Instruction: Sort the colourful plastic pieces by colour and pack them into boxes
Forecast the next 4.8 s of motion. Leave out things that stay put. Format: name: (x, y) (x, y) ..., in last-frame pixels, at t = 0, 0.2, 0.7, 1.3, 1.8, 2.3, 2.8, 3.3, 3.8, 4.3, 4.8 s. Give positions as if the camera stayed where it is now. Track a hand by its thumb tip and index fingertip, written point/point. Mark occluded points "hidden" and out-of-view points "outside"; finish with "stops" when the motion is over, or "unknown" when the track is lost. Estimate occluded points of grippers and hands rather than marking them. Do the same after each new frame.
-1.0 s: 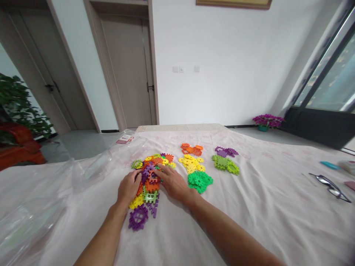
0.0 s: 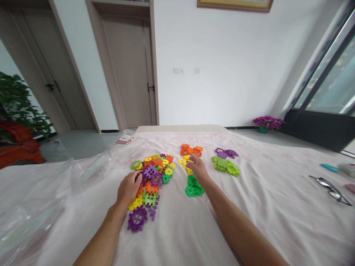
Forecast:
right hand: (185, 163)/(184, 159) (179, 171)/(174, 169) (166, 180)/(164, 181) (186, 170)/(182, 171) (169, 177)/(167, 176) (169, 177)/(171, 180) (192, 159)/(191, 158) (190, 164)/(193, 173) unknown

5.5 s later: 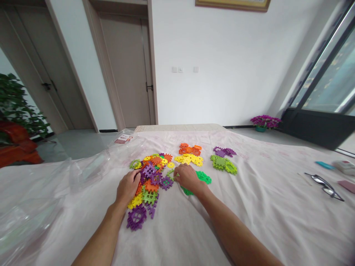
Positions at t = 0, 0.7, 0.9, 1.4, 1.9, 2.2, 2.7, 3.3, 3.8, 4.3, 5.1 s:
lime green plastic piece: (171, 174) (174, 162) (181, 161) hidden hidden hidden hidden hidden hidden hidden hidden
light purple square piece: (166, 183) (166, 183) (166, 183) (166, 183) (166, 183) (172, 177) (201, 164) hidden hidden hidden hidden
dark purple square piece: (156, 179) (156, 179) (156, 179) (156, 179) (156, 179) (156, 179) (156, 179) (156, 179) (162, 182) (181, 167) hidden
right hand: (176, 177)/(176, 177) (178, 167)/(176, 166) (186, 161)/(184, 157) (220, 156)/(218, 149) (172, 178)/(170, 172) (171, 184)/(168, 175) (199, 160)/(199, 162) (200, 159)/(196, 155) (163, 187)/(164, 179) (181, 167)/(181, 168) (176, 168)/(175, 163)

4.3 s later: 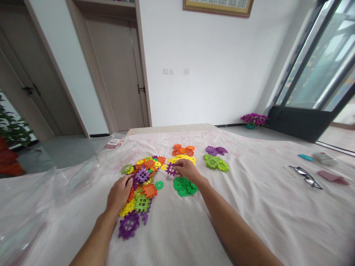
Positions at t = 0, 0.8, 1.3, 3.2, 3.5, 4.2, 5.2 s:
purple open frame piece: (129, 225) (129, 225) (127, 219) (144, 197) stops
orange solid square piece: (150, 191) (150, 191) (153, 187) (188, 154) (182, 152) hidden hidden
lime green window square piece: (142, 202) (142, 202) (142, 202) (142, 202) (142, 202) (142, 202) (160, 191)
left hand: (131, 178)/(133, 176) (131, 179)/(133, 175) (122, 174)/(129, 173) (130, 177)/(133, 175) stops
right hand: (174, 169)/(174, 169) (169, 170)/(167, 165) (130, 230)/(124, 216) (187, 158)/(186, 159) (179, 158)/(180, 156) (158, 193)/(158, 181) (165, 187)/(161, 185)

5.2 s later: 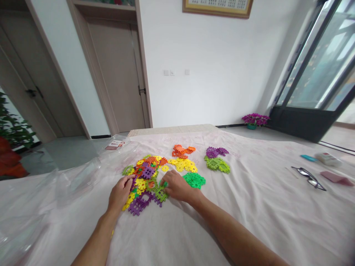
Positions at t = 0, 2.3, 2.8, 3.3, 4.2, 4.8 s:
right hand: (166, 189)/(162, 187) (216, 150)/(217, 154) (203, 164)/(202, 158) (205, 164)/(202, 159) (182, 154)/(180, 152) (152, 205)/(157, 191)

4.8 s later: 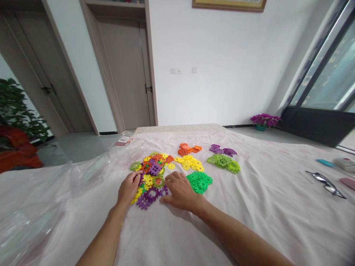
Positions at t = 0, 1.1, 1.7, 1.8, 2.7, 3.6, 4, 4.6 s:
purple open frame piece: (151, 195) (151, 195) (151, 195) (151, 195) (178, 168) hidden hidden hidden

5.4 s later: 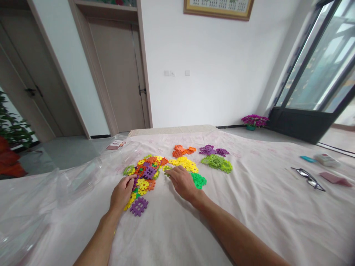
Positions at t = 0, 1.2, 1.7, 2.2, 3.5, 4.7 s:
purple grid square piece: (149, 173) (149, 173) (149, 173) (147, 184) (149, 186) hidden
left hand: (133, 179)/(136, 177) (134, 178)/(137, 177) (123, 176)/(130, 174) (131, 181)/(134, 179) (134, 181)/(137, 179) (134, 181)/(138, 179)
right hand: (169, 177)/(166, 174) (180, 172)/(174, 172) (160, 193)/(156, 188) (150, 192)/(150, 193) (149, 192)/(148, 190) (194, 159)/(191, 154)

